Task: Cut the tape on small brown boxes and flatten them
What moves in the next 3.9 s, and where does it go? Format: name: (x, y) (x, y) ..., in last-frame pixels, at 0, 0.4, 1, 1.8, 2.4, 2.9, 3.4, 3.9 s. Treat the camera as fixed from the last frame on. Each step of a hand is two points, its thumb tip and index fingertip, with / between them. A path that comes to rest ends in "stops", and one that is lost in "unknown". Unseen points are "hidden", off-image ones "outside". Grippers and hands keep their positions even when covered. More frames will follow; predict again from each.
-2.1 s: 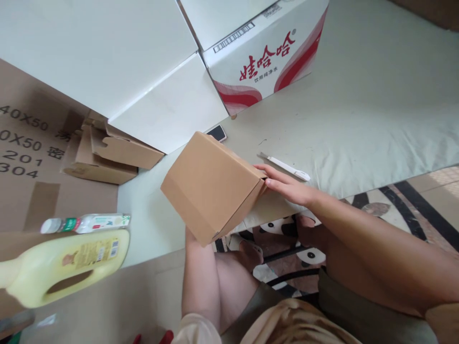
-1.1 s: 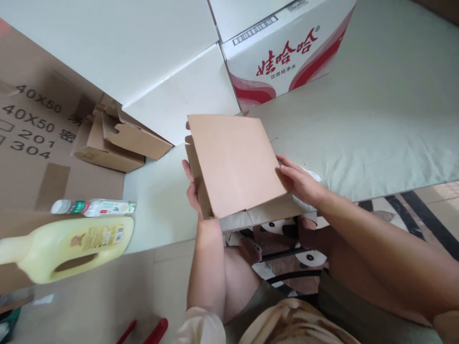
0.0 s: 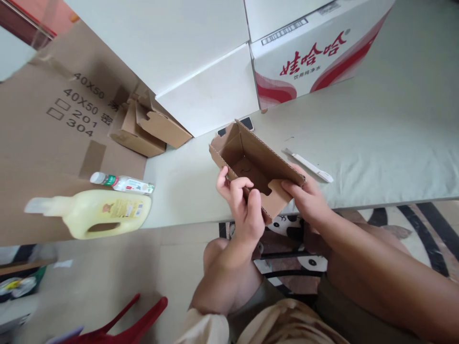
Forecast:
small brown taped cardboard box: (255, 172) (248, 186) (253, 190) (237, 154) (254, 164) (258, 166) (257, 166) (244, 159)
white utility knife: (311, 166) (311, 166) (311, 166) (311, 166) (311, 166) (300, 161) (332, 147) (254, 155)
left hand: (245, 188)/(247, 186) (191, 173)/(203, 172) (224, 173)/(230, 164) (203, 163)/(223, 172) (236, 178)/(239, 163) (249, 187)/(261, 172) (250, 189)/(264, 173) (258, 191)/(269, 175)
right hand: (280, 180)/(273, 168) (278, 180)/(266, 172) (281, 197)/(263, 194) (272, 192)/(262, 164) (274, 201)/(259, 187) (302, 167)/(301, 159) (315, 147)/(316, 141) (250, 158)/(249, 150)

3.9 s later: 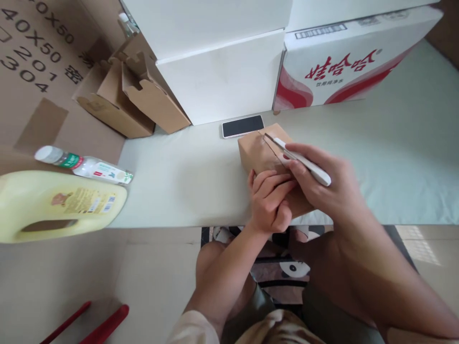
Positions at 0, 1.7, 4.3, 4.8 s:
small brown taped cardboard box: (271, 161) (290, 171) (282, 194) (285, 197)
white utility knife: (300, 160) (431, 204) (316, 168) (316, 168)
left hand: (287, 201)/(299, 184) (278, 200)/(285, 189) unknown
right hand: (289, 162)/(283, 151) (426, 212)/(377, 192) (350, 173)/(334, 164) (349, 157)/(330, 159)

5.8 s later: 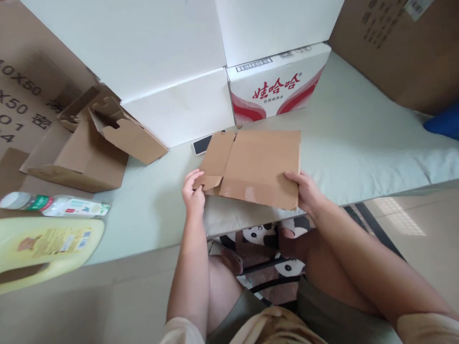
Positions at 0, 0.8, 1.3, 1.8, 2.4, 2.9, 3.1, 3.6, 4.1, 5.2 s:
small brown taped cardboard box: (255, 168) (408, 26) hidden hidden hidden hidden hidden hidden hidden hidden
small brown taped cardboard box: (131, 134) (131, 134) (131, 134) (131, 134) (120, 138) (233, 183) (252, 180) (276, 186) (276, 184) (244, 175)
left hand: (200, 187)/(203, 174) (218, 183)/(219, 180) (207, 188)/(208, 185) (180, 199)/(176, 199) (165, 190)/(156, 187) (171, 196)/(191, 173) (200, 201)/(219, 180) (239, 206)/(232, 181) (244, 206)/(239, 190) (219, 196)/(223, 191)
right hand: (281, 174)/(280, 170) (376, 96)/(385, 103) (285, 162)/(287, 164) (176, 169)/(172, 166) (137, 148)/(135, 149) (278, 173)/(263, 164) (285, 173)/(277, 158) (335, 175)/(309, 170) (313, 182)/(315, 152) (317, 189)/(295, 161)

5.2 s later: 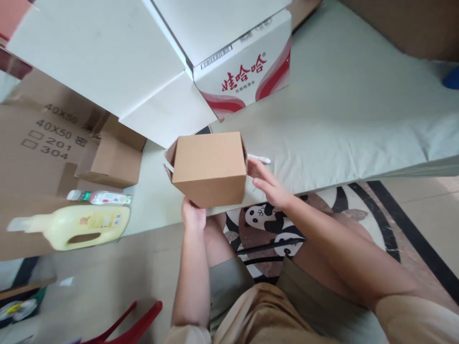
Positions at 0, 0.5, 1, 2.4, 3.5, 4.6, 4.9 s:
small brown taped cardboard box: (208, 170) (211, 172) (219, 188) (226, 179) (217, 173) stops
white utility knife: (258, 159) (258, 159) (258, 159) (253, 156) (219, 174) stops
left hand: (189, 189)/(194, 185) (199, 202)/(214, 194) (206, 203)/(200, 191) (224, 203)/(233, 186) (226, 204)/(233, 188) stops
right hand: (252, 181)/(242, 156) (249, 191)/(236, 171) (239, 199)/(227, 187) (242, 151)/(252, 156) (217, 179)/(216, 177) (219, 186)/(218, 180) (219, 186)/(219, 182)

